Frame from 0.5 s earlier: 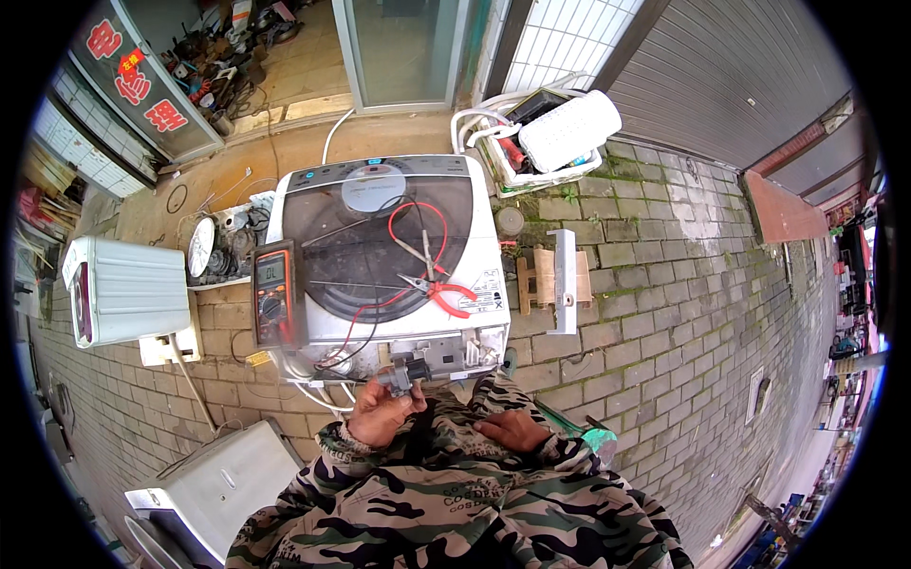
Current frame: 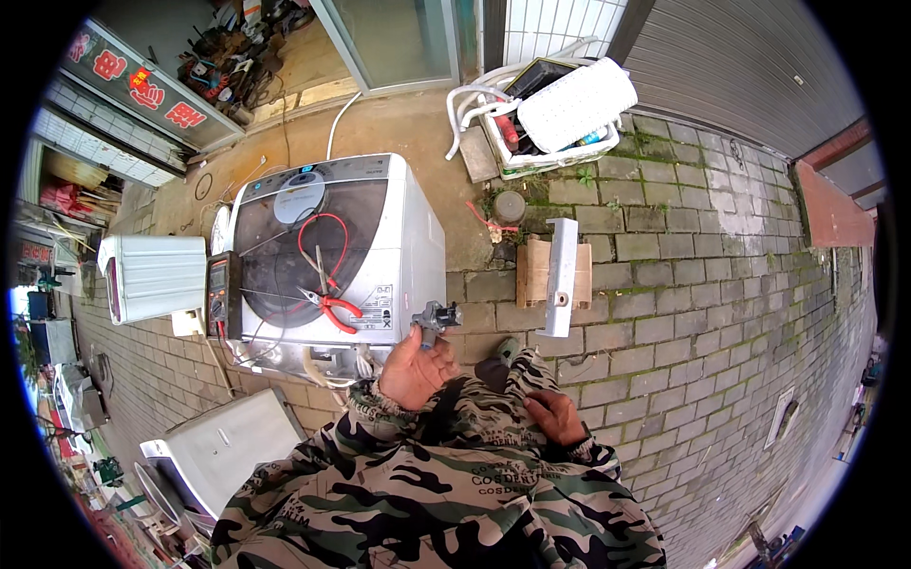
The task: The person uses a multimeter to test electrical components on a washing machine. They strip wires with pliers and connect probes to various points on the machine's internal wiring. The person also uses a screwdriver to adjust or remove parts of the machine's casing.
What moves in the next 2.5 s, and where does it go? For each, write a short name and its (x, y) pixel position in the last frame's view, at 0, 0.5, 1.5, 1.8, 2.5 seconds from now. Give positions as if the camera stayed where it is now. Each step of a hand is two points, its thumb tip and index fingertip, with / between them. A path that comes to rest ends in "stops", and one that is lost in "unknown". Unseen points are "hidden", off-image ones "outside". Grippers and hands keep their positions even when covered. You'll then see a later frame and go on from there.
small grey and black plastic switch component: (436, 319) (473, 259) (400, 121) (345, 156) (360, 200)
left hand: (405, 325)/(445, 326) (443, 258)/(492, 261) (409, 126)/(395, 113) (357, 157)/(338, 158) (374, 192)/(352, 210)
right hand: (527, 402)/(526, 398) (549, 337)/(548, 334) (490, 153)/(491, 157) (422, 91)/(429, 88) (280, 189)/(280, 190)

